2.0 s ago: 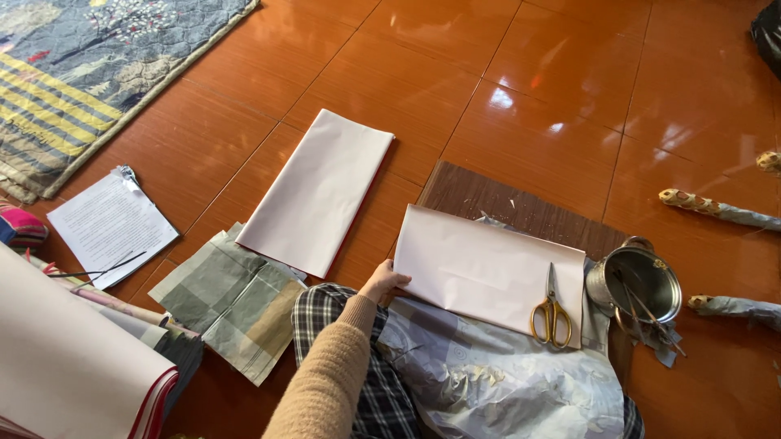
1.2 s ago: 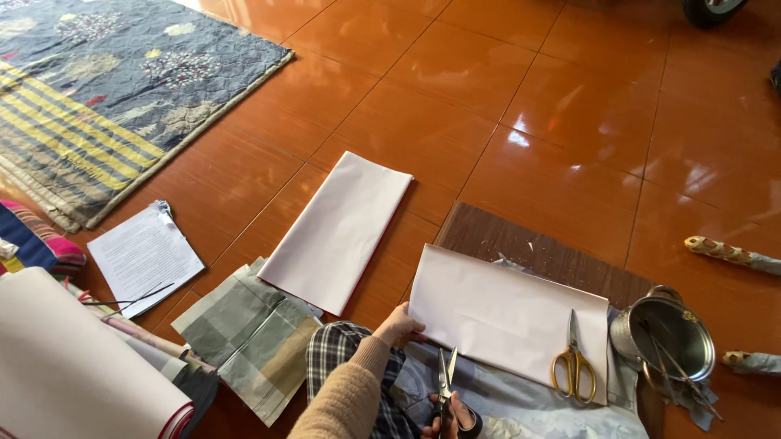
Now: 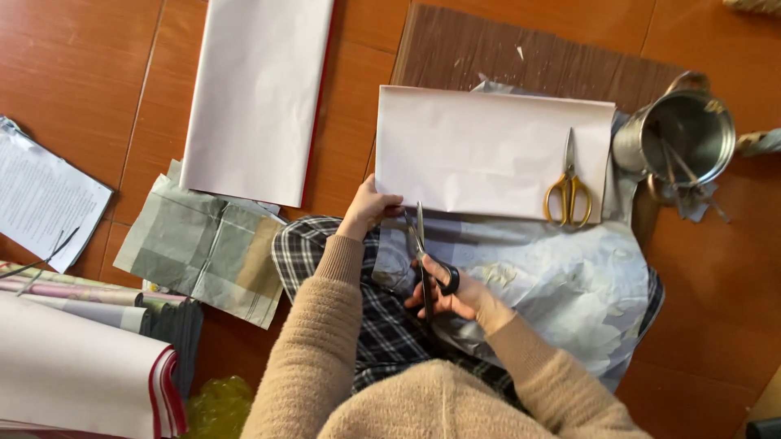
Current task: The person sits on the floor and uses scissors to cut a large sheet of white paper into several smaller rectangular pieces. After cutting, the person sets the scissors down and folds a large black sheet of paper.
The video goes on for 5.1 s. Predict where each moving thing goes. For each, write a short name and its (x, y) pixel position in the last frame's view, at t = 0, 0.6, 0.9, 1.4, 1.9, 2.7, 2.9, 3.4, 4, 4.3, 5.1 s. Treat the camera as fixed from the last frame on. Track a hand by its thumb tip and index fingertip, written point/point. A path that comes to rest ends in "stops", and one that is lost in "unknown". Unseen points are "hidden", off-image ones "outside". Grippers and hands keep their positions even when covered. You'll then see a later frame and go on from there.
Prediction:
black-handled pinking shears: (423, 261) (417, 237) (416, 237) (419, 221) (421, 203) (419, 174) (420, 170) (420, 152) (420, 137) (420, 131) (465, 273)
folded white paper sheet: (492, 155) (501, 152) (500, 152) (505, 157) (504, 156) (506, 151) (503, 153) (505, 153) (508, 153) (518, 153) (504, 189)
white paper strip with zigzag edge: hidden hidden hidden hidden hidden hidden hidden hidden (403, 143) (402, 145) (275, 157)
left hand: (405, 197)/(391, 180) (405, 199)/(392, 180) (405, 198)/(391, 180) (410, 184)/(384, 145) (406, 177)/(381, 136) (413, 173)/(390, 127) (407, 170)/(386, 129) (409, 171)/(390, 130) (411, 172)/(392, 130) (411, 175)/(393, 132) (303, 164)/(275, 137)
right hand: (425, 256)/(413, 267) (412, 231)/(406, 239) (405, 237)/(403, 243) (408, 216)/(407, 229) (408, 196)/(409, 211) (396, 169)/(403, 186) (401, 163)/(410, 172) (405, 150)/(422, 133) (402, 135)/(421, 118) (401, 132)/(423, 114) (463, 291)/(462, 246)

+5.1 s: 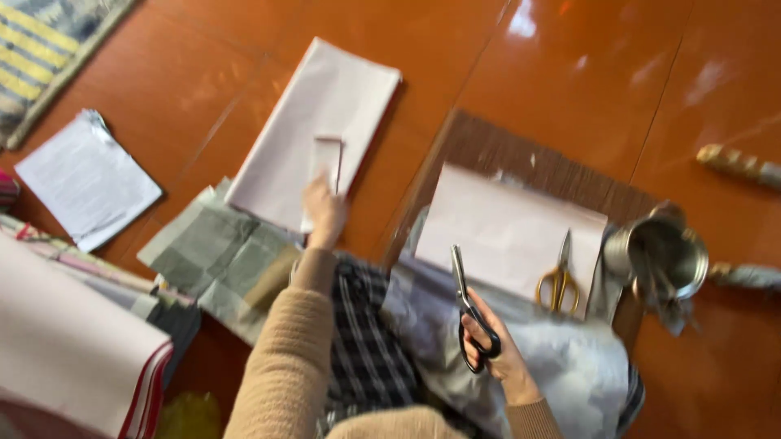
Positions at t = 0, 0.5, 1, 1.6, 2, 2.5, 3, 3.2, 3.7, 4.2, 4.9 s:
black-handled pinking shears: (467, 307) (452, 324) (447, 296) (446, 290) (447, 278) (451, 260) (452, 247) (454, 237) (455, 227) (465, 208) (468, 198)
left hand: (341, 194)/(326, 168) (407, 245)/(400, 241) (442, 256)/(428, 242) (441, 254)/(427, 228) (443, 246)/(422, 212) (442, 243)/(429, 206) (449, 242)/(436, 203) (444, 240)/(432, 204) (439, 242)/(430, 202) (444, 237)/(433, 198) (449, 239)/(440, 201)
right hand: (465, 319)/(467, 286) (458, 319)/(454, 310) (447, 290)/(447, 283) (437, 287)/(446, 277) (434, 272)/(446, 261) (436, 256)/(450, 246) (435, 246)/(450, 234) (447, 238)/(453, 231) (444, 227)/(457, 219) (452, 208)/(464, 204) (450, 202)/(472, 192)

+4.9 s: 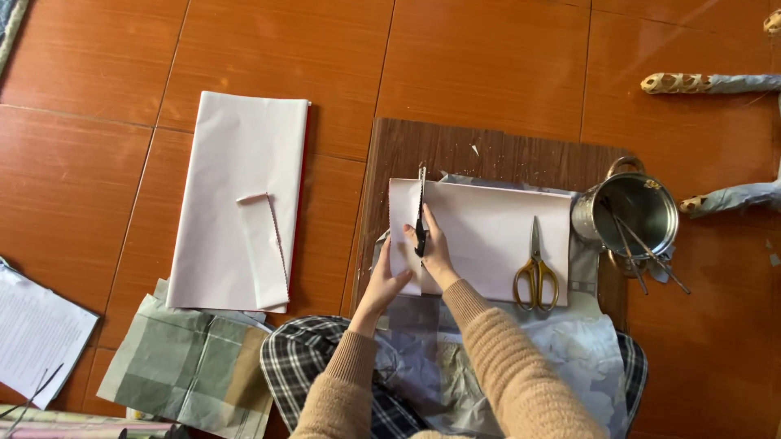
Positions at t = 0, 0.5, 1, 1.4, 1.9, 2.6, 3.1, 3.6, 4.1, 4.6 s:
black-handled pinking shears: (421, 213) (427, 261) (467, 328) (462, 327) (463, 329) (454, 359) (451, 336) (449, 332) (449, 320) (446, 319)
white paper strip with zigzag edges: (405, 235) (303, 219) (259, 266) stops
left hand: (412, 272)/(391, 231) (318, 259)/(288, 222) (306, 258)/(294, 238) (419, 266)/(410, 268) (440, 277)/(425, 261) (441, 275)/(420, 254) (433, 283)/(418, 262) (437, 284)/(427, 265) stops
right hand: (403, 226)/(424, 204) (417, 280)/(426, 243) (463, 336)/(469, 301) (454, 328)/(461, 307) (456, 334)/(463, 308) (454, 353)/(453, 333) (448, 336)/(446, 314) (439, 338)/(440, 310) (443, 325)/(445, 297) (435, 324)/(439, 296)

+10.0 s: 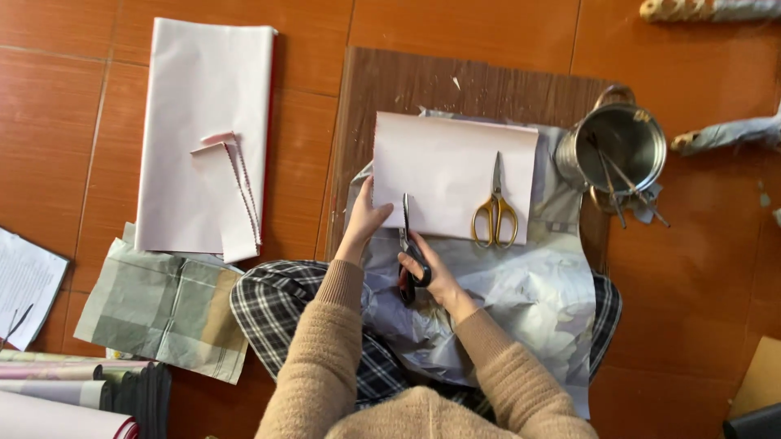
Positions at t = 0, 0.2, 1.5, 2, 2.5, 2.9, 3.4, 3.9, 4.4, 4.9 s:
black-handled pinking shears: (409, 248) (410, 233) (406, 203) (410, 189) (412, 178) (413, 171) (410, 177) (407, 175) (409, 173) (440, 200)
folded white paper sheet: (454, 177) (455, 177) (458, 181) (456, 185) (462, 186) (464, 186) (469, 194) (464, 191) stops
white paper strip with zigzag edges: hidden hidden hidden hidden (393, 178) (390, 178) (388, 185) (385, 183) (384, 186) (248, 173)
left hand: (397, 206)/(380, 173) (398, 208)/(381, 169) (397, 209)/(381, 158) (400, 206)/(380, 159) (402, 206)/(382, 160) (398, 206)/(381, 161) (391, 199)/(378, 165) (384, 210)/(372, 166) (387, 214)/(372, 172) (265, 196)/(230, 157)
right hand: (398, 255)/(408, 229) (402, 240)/(412, 220) (389, 209)/(410, 186) (392, 195)/(413, 171) (393, 178)/(413, 159) (398, 172)/(414, 156) (394, 178)/(412, 153) (390, 175)/(408, 151) (389, 173)/(411, 144) (422, 203)/(444, 175)

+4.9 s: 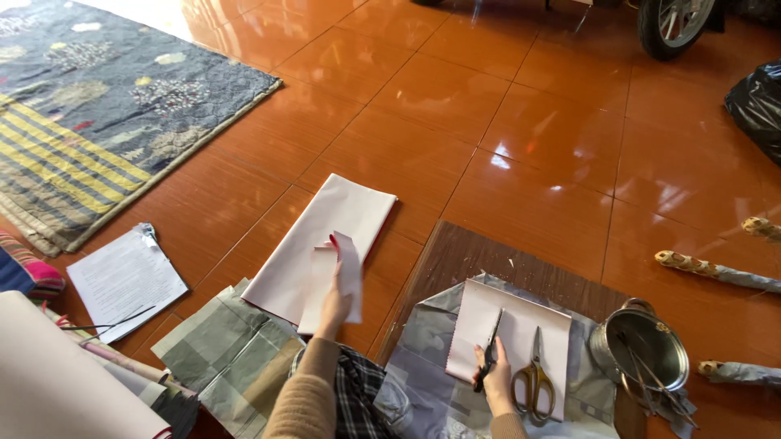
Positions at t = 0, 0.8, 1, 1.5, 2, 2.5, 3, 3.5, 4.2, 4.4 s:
white paper strip with zigzag edges: (348, 277) (326, 299) stops
grey floral patterned sheet: (488, 405) (488, 405) (488, 405) (505, 410) (497, 399) (496, 403) (495, 399) (495, 393) (488, 404) (488, 404)
left hand: (349, 299)/(339, 263) (397, 330)/(399, 312) (427, 340)/(431, 335) (444, 331)/(451, 318) (441, 325)/(450, 311) (451, 323)/(451, 326) (471, 323)/(468, 293) (460, 305)/(458, 272) (436, 356)/(436, 356) (440, 360)/(439, 361)

